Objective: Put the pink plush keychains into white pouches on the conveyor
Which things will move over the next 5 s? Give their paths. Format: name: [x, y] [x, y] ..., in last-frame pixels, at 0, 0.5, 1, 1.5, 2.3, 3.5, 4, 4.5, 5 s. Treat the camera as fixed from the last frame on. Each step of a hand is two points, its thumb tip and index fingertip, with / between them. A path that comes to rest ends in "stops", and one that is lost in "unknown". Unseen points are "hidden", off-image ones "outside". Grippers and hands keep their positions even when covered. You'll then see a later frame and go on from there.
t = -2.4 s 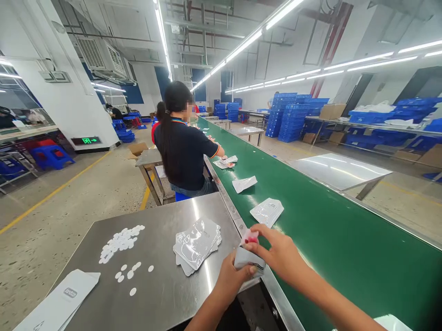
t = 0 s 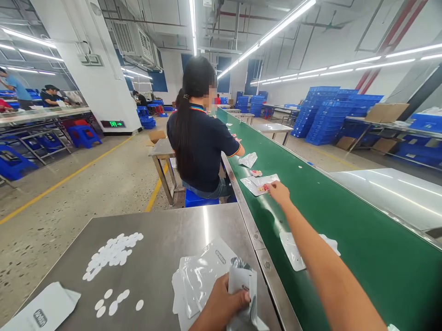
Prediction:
white pouch: [243, 294] outside outside hidden outside hidden hidden hidden hidden
pink plush keychain: [264, 188] outside outside hidden hidden hidden hidden hidden hidden
white pouch: [209, 268] [209, 268] [209, 268] [209, 268] [209, 268] [258, 287] [259, 290] [284, 330] outside
pink plush keychain: [256, 173] [256, 173] [256, 173] [256, 173] [256, 173] hidden [283, 230] outside hidden
left hand: [253, 294]/[250, 287] outside outside outside outside/[287, 302] [254, 267]/[257, 268] [252, 279]/[260, 274] outside outside
right hand: [266, 184]/[266, 188] [295, 312]/[294, 313] outside outside [345, 309]/[349, 326] [279, 229]/[274, 224] [280, 235]/[282, 226] [318, 324]/[316, 300] outside

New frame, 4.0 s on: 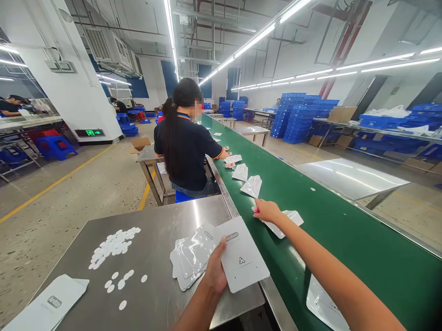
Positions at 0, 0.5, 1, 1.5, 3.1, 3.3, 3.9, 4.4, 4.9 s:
white pouch: [240, 255] [255, 271] [262, 279] [339, 312] hidden hidden hidden hidden hidden
pink plush keychain: [256, 210] [263, 246] hidden hidden hidden hidden hidden hidden hidden
white pouch: [195, 250] [195, 250] [195, 250] [206, 249] [213, 238] [215, 234] [240, 259] [266, 224] [279, 259]
pink plush keychain: hidden [231, 184] [231, 184] [231, 184] [243, 186] [238, 188] hidden hidden hidden
white pouch: hidden hidden hidden hidden [197, 257] [197, 257] [197, 257] [205, 261] [221, 252]
left hand: [231, 241]/[238, 239] [264, 285]/[258, 276] [280, 304]/[276, 283] [209, 240]/[202, 228] [209, 229]/[215, 229] [219, 234]/[220, 238] [250, 261]/[248, 253] [209, 247]/[205, 239] [217, 236]/[213, 231]
right hand: [254, 214]/[257, 208] [258, 238]/[263, 234] [272, 306]/[264, 281] [334, 277]/[341, 272] [244, 179]/[247, 183] [243, 184]/[245, 187] [241, 240]/[244, 252] [265, 210]/[270, 217] [228, 233]/[227, 232]

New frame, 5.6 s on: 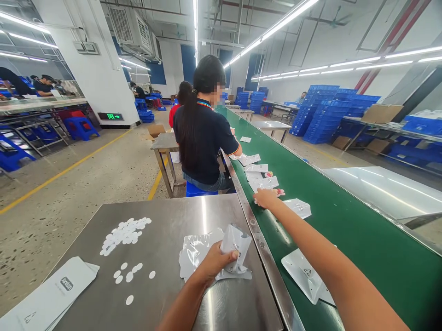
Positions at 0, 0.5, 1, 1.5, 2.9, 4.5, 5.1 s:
white pouch: [235, 250] [254, 257] [287, 283] [328, 292] outside hidden hidden
pink plush keychain: [256, 200] [266, 240] hidden hidden hidden hidden hidden
white pouch: [199, 253] [199, 253] [199, 253] [211, 268] [301, 308] [352, 298] [352, 298]
pink plush keychain: [279, 192] [279, 192] [279, 192] [279, 192] outside hidden hidden
white pouch: [264, 184] [264, 184] [264, 184] [264, 184] [264, 184] [312, 254] [344, 315]
pink plush keychain: [269, 175] [269, 175] [269, 175] [269, 175] [269, 175] [269, 175] [352, 274]
left hand: [239, 253]/[241, 250] [258, 269]/[252, 256] [252, 271]/[251, 248] [206, 235]/[208, 232] outside/[308, 310] [284, 258]/[296, 240] [324, 296]/[322, 294]
right hand: [255, 202]/[255, 198] [267, 231]/[270, 222] [291, 252]/[292, 252] [294, 243]/[292, 235] [331, 291]/[326, 295] [294, 261]/[291, 256] [350, 265]/[361, 283]

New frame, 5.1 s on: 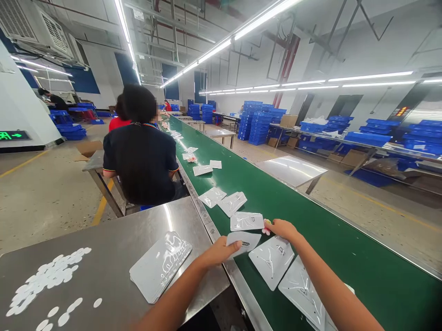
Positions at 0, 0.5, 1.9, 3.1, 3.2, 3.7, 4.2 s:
white pouch: [243, 243] [244, 255] hidden [270, 230] hidden hidden hidden
pink plush keychain: [267, 226] [254, 236] hidden hidden hidden hidden hidden
white pouch: [212, 197] [212, 197] [229, 216] [178, 225] [180, 228] [183, 219] [210, 242]
pink plush keychain: [191, 159] [191, 159] [191, 159] [191, 159] [192, 164] [168, 154] hidden
left hand: [242, 242]/[246, 244] [247, 264]/[242, 259] [233, 238]/[234, 223] [176, 220]/[179, 222] [175, 224]/[178, 227] [192, 226]/[192, 229] [220, 251]/[218, 241]
right hand: [267, 221]/[274, 230] [261, 239]/[255, 229] unknown

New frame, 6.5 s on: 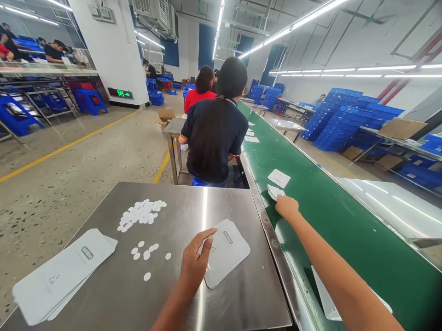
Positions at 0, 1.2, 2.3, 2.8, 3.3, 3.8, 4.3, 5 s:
white pouch: [276, 192] [215, 230] hidden hidden hidden hidden hidden hidden
white pouch: [279, 178] [288, 189] [215, 246] [217, 252] [224, 244] stops
left hand: [210, 239]/[216, 232] [217, 250]/[217, 231] [221, 286]/[219, 260] [206, 289]/[204, 266] [119, 229]/[125, 217] [138, 221]/[141, 212] [140, 220]/[145, 221] [134, 225]/[139, 225]
right hand: [276, 202]/[277, 202] [281, 195]/[281, 197] [202, 221]/[200, 215] [201, 226]/[199, 220] [149, 220]/[154, 215] [150, 219]/[154, 219] [148, 219]/[151, 218] [152, 225]/[154, 225]

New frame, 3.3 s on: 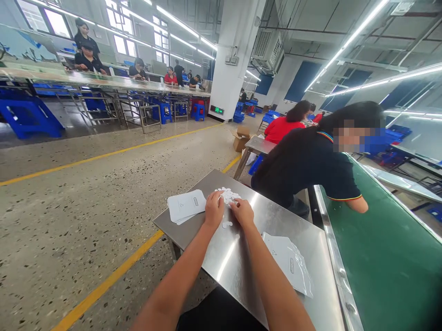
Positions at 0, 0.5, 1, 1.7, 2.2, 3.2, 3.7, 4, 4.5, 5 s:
left hand: [221, 196]/[225, 191] [229, 198]/[232, 194] [230, 199]/[231, 201] [227, 200]/[228, 202] [229, 200]/[232, 204] [226, 198]/[228, 200] [230, 201]/[233, 201] [229, 202]/[233, 200] [232, 204]/[236, 200] [231, 200]/[231, 202]
right hand: [232, 202]/[234, 201] [234, 202]/[234, 204] [237, 201]/[235, 201] [232, 207]/[233, 208] [235, 205]/[233, 207] [238, 208]/[237, 209] [238, 209]/[238, 210] [237, 209]/[240, 205] [237, 209]/[236, 208] [234, 207]/[234, 202]

